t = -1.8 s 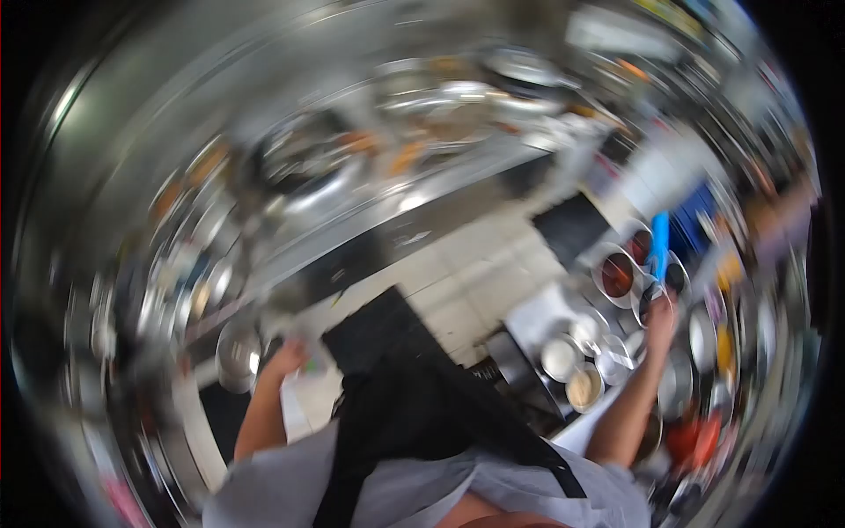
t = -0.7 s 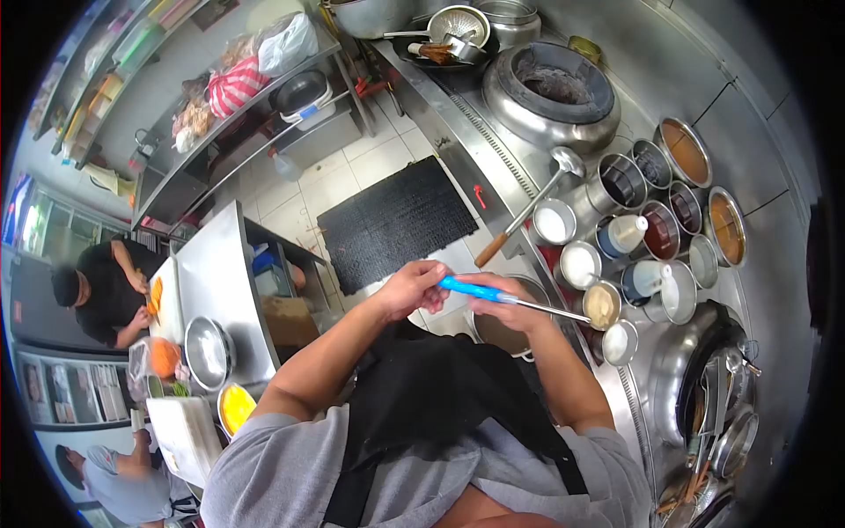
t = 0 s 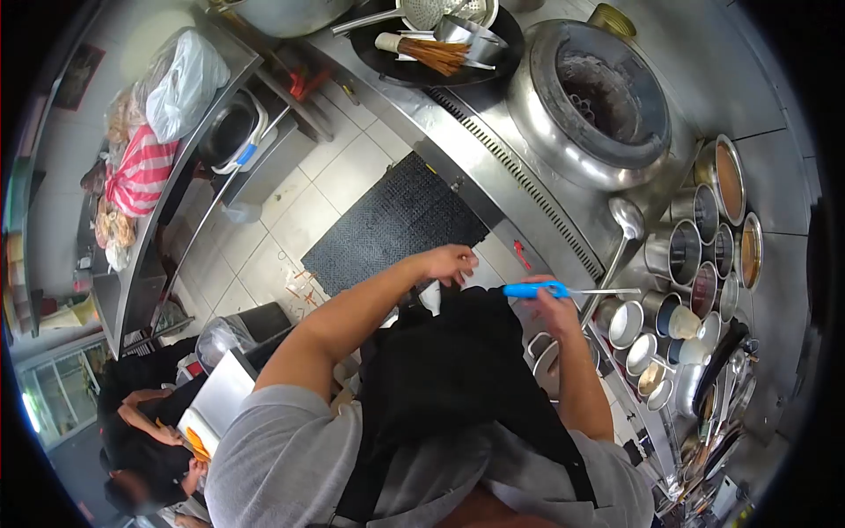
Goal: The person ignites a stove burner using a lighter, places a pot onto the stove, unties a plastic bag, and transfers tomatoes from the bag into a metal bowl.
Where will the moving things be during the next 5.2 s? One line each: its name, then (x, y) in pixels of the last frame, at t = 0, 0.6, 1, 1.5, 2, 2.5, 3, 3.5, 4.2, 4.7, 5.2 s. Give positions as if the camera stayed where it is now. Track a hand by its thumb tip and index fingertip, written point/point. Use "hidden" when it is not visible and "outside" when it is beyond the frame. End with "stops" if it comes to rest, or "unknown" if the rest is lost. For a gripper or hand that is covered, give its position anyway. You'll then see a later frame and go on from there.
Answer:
blue utility lighter: (552, 290) (571, 187) (574, 196) (636, 178) (595, 112) (591, 111) (636, 99) outside outside hidden (771, 131)
large two-handled metal pot: (288, 15) (288, 15) (288, 15) (288, 15) (288, 15) (288, 15) (288, 15) (288, 15) outside outside (614, 48)
left hand: (475, 260)/(473, 267) (320, 101)/(326, 102) (420, 161)/(417, 163) (466, 200)/(462, 188) (466, 200)/(465, 191) (463, 205)/(460, 195) (363, 179)/(361, 160) (198, 31)/(204, 35) outside unknown
right hand: (536, 289)/(528, 280) (567, 180)/(557, 180) (572, 186)/(563, 191) (624, 197)/(636, 181) (604, 121)/(604, 116) (603, 120)/(601, 119) (634, 116)/(648, 106) outside outside unknown

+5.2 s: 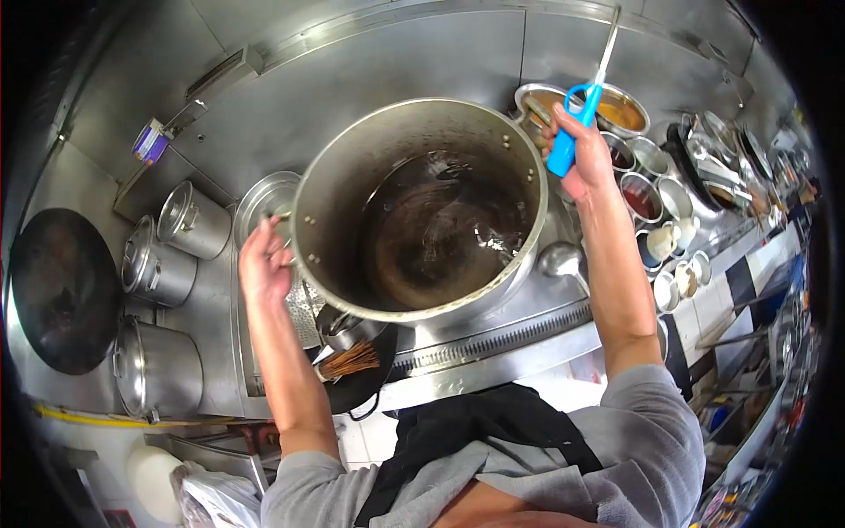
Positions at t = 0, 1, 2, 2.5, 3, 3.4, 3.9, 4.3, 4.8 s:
blue utility lighter: (580, 111) (592, 125) outside (704, 492) hidden hidden hidden hidden hidden
large two-handled metal pot: (420, 211) (440, 189) (427, 182) hidden hidden hidden hidden hidden hidden
left hand: (260, 221)/(273, 218) (299, 197)/(319, 193) (553, 362)/(545, 346) (590, 415)/(584, 407) (751, 340)/(752, 332) (742, 326)/(736, 319) (770, 272)/(768, 266) (786, 261)/(784, 260) (787, 243)/(786, 246)
right hand: (555, 105)/(557, 120) (576, 126)/(572, 135) outside (696, 496)/(696, 500) unknown

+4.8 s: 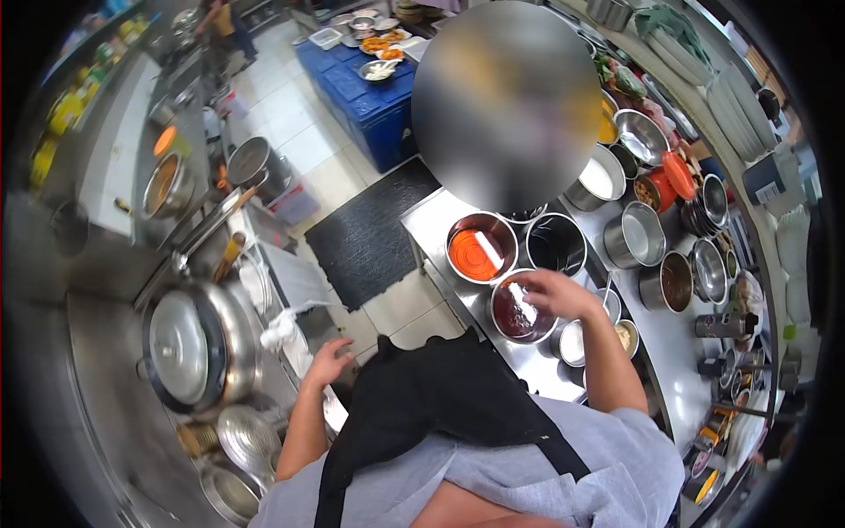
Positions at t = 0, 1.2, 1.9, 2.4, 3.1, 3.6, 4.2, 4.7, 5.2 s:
clear plastic bag of tomatoes: hidden hidden (656, 117) (656, 117) (657, 119) (636, 98) (515, 17) (416, 18) (364, 44)
small empty steel bowl: hidden (569, 43) (569, 43) (569, 43) (569, 43) (569, 43) (569, 43) (569, 43) (507, 27)
left hand: (353, 358)/(353, 343) (337, 81)/(347, 80) (559, 38)/(563, 43) (667, 92)/(670, 91) (676, 114)/(675, 111) (637, 46)/(639, 45) outside outside (354, 14)/(356, 19)
right hand: (525, 301)/(514, 281) (528, 44)/(530, 42) (500, 43)/(508, 39) (542, 116)/(536, 114) (543, 150)/(548, 142) (541, 124)/(538, 113) (495, 66)/(488, 64) (546, 27)/(550, 26) (573, 60)/(578, 60)

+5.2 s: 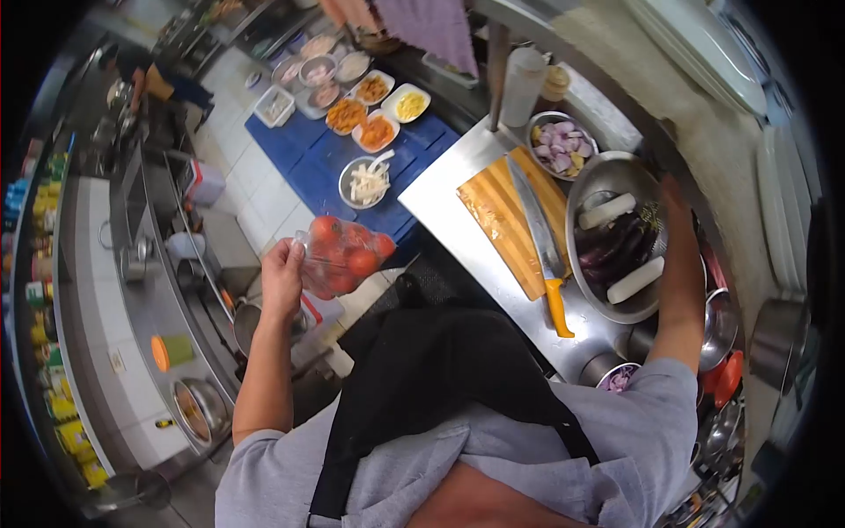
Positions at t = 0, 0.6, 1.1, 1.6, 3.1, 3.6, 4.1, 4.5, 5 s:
clear plastic bag of tomatoes: (342, 256) (348, 236) (362, 234) (364, 237) (352, 217) stops
small empty steel bowl: (587, 166) (444, 166) (366, 139) (409, 161) (402, 162) stops
steel bowl of white vegetable sticks: (364, 182) (364, 182) (364, 182) (367, 178) (328, 168) stops
left hand: (300, 241)/(309, 247) (330, 227)/(334, 223) (341, 216)/(339, 214) (350, 185)/(348, 190) (346, 187)/(347, 191) (349, 188)/(349, 191) (353, 196)/(350, 190) (354, 201)/(355, 196) (355, 202)/(354, 197)
right hand: (662, 179)/(667, 172) (444, 207)/(443, 201) (361, 172)/(362, 162) (399, 179)/(400, 172) (351, 197)/(356, 197) (353, 193)/(351, 196) (352, 185)/(349, 178) (362, 205)/(366, 202) (356, 197)/(359, 196)

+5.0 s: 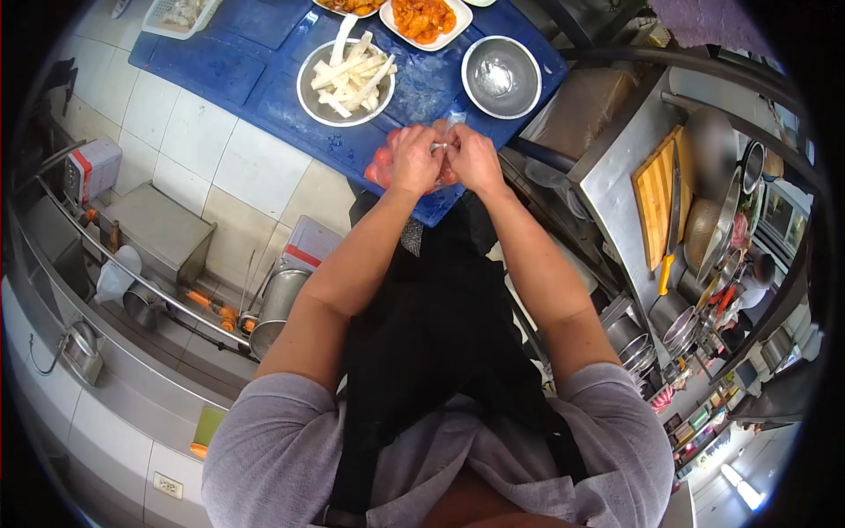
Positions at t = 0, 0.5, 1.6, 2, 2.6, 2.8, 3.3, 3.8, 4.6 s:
right hand: (450, 145)/(452, 140) (442, 151)/(446, 148) (442, 147)/(443, 140) (442, 146)/(446, 144) (444, 141)/(449, 139) (443, 140)/(445, 141) (462, 136)/(456, 122) (457, 128)/(455, 119) (443, 138)/(445, 137)

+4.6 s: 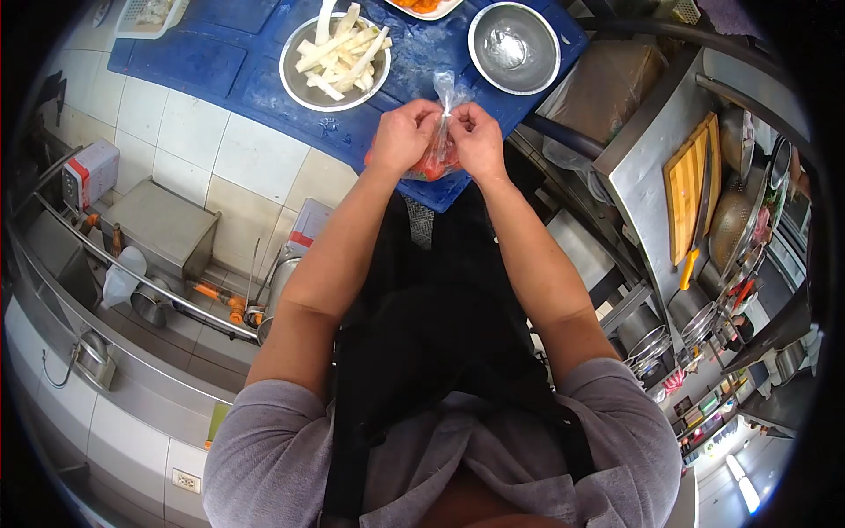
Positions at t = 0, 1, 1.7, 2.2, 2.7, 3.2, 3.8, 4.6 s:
clear plastic bag of tomatoes: (433, 152) (440, 153) (728, 297) (738, 250) (728, 236) (724, 242) (723, 244) (725, 250)
left hand: (436, 114)/(435, 110) (438, 130)/(437, 117) (748, 267)/(755, 253) (729, 246)/(737, 238) (725, 221)/(739, 205) (734, 216)/(737, 211) (742, 209)/(738, 202) (738, 224)/(745, 212)
right hand: (449, 118)/(452, 117) (447, 125)/(449, 126) (760, 285)/(759, 282) (727, 260)/(732, 254) (740, 234)/(743, 228) (741, 231)/(738, 225) (746, 230)/(742, 229) (755, 236)/(753, 231)

